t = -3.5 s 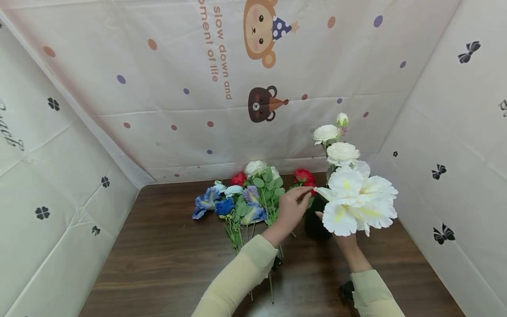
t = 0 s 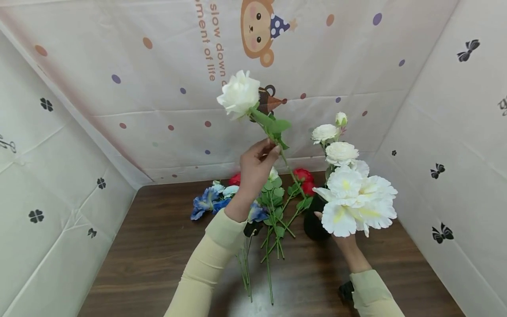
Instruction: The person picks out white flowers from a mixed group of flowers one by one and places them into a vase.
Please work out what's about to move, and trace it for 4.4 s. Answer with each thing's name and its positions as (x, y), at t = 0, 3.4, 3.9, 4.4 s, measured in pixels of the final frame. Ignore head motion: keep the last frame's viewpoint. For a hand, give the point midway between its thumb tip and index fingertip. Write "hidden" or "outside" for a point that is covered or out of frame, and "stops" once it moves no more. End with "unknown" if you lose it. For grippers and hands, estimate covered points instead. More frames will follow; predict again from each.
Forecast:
large white rose: (239, 94) (344, 192) (335, 189) (331, 189)
left hand: (282, 146) (334, 198) (323, 198) (305, 192)

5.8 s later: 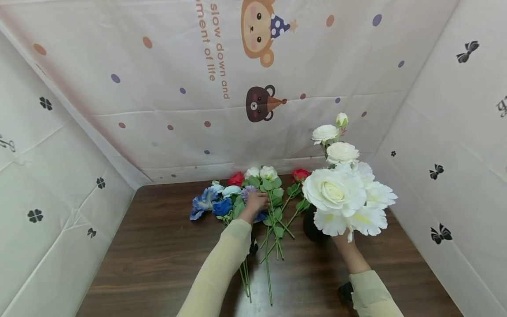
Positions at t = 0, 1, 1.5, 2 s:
cream-white rose with leafy stem: (269, 173) (267, 173) (268, 170) (268, 144)
left hand: (270, 197) (272, 204) (270, 202) (269, 182)

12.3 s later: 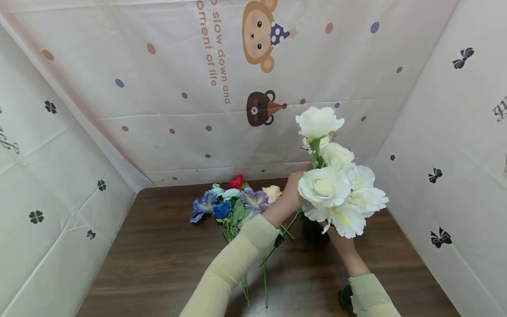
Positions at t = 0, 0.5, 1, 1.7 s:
white rose: hidden hidden (315, 150) (313, 161)

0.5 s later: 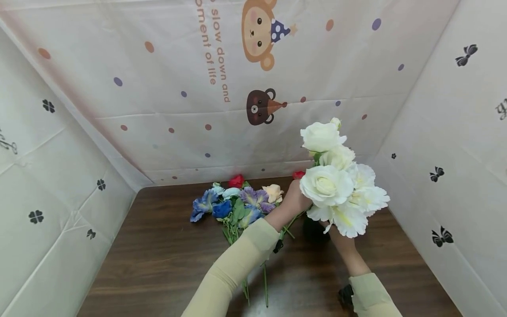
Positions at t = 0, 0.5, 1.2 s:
white rose: hidden (315, 149) (314, 160)

